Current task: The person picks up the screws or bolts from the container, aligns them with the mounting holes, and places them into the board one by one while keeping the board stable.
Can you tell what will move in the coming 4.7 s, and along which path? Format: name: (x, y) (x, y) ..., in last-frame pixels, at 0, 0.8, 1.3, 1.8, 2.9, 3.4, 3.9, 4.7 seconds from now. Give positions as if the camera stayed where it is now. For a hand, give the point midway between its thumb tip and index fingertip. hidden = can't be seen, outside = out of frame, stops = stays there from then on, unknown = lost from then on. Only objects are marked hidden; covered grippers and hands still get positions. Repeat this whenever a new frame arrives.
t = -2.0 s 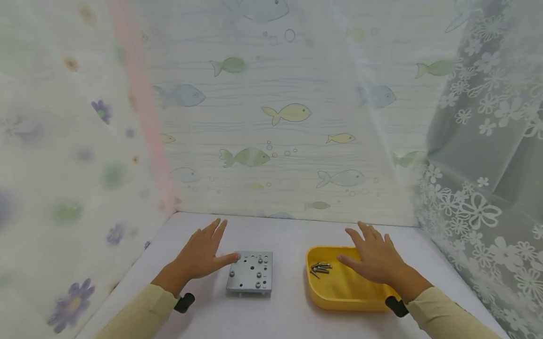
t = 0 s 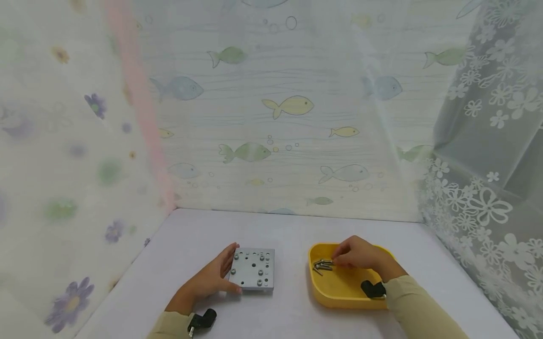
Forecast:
thin silver screw: hidden hidden hidden hidden (341, 245) (329, 238) (315, 241) (297, 246)
right hand: (330, 261) (333, 266) (333, 268) (334, 267) (340, 245) (332, 236) (319, 238) (300, 243)

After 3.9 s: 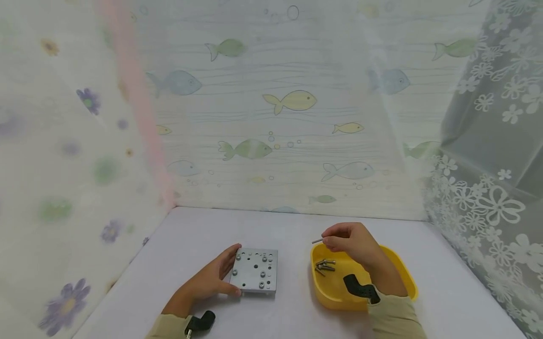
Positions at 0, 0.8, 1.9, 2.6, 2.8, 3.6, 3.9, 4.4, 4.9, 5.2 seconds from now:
thin silver screw: (317, 241) (299, 246) (271, 258) (257, 264) (252, 269) (244, 281) (245, 281) (244, 282) (244, 284) hidden
right hand: (322, 238) (302, 243) (271, 255) (253, 260) (249, 264) (241, 275) (241, 276) (240, 277) stops

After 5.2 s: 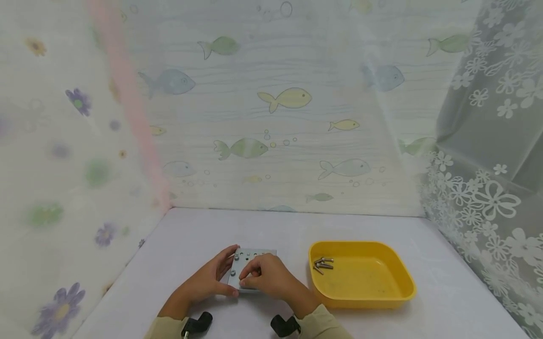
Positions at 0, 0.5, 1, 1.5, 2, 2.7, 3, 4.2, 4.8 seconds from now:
right hand: (238, 281) (239, 283) (239, 284) (238, 284) (238, 279) (247, 269) (261, 260) (312, 256) (317, 266)

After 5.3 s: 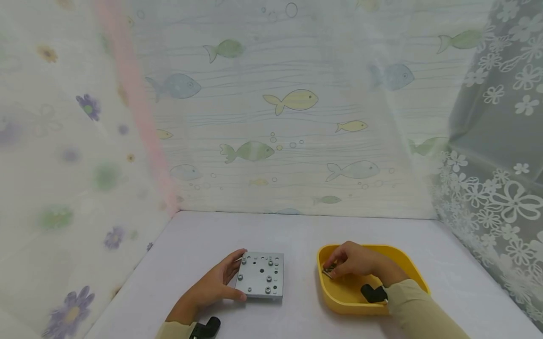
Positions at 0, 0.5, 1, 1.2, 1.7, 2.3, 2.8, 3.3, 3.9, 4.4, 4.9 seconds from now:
thick silver socket-head bolt: hidden hidden hidden hidden hidden (332, 267) (330, 264) (325, 261) (309, 260) (296, 265) (287, 269)
right hand: (326, 272) (328, 272) (329, 275) (330, 275) (330, 274) (330, 269) (329, 261) (323, 256) (306, 257) (294, 262) (284, 265)

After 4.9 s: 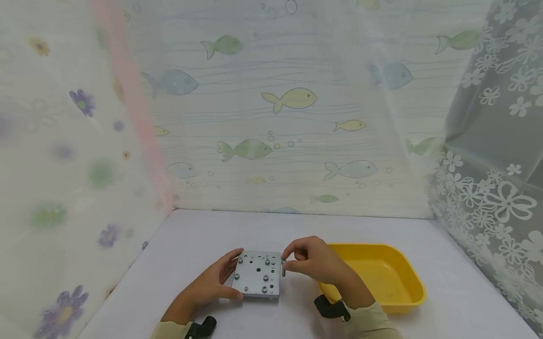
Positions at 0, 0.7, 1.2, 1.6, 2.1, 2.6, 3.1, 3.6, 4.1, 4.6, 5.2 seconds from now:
thick silver socket-head bolt: (283, 267) (271, 264) (267, 267) (265, 268) stops
right hand: (281, 264) (268, 258) (263, 262) (262, 263) (260, 265) (259, 268) (260, 270) (260, 272) (260, 268) (267, 263) (282, 248)

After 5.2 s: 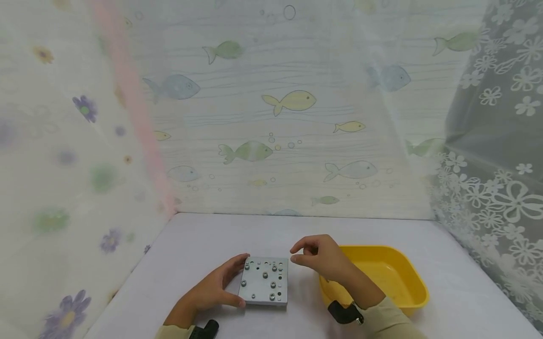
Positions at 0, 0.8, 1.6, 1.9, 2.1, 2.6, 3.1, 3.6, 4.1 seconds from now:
right hand: (290, 257) (319, 260) (331, 269) (332, 270) (333, 272) (334, 277) (336, 277) (337, 275) (336, 262)

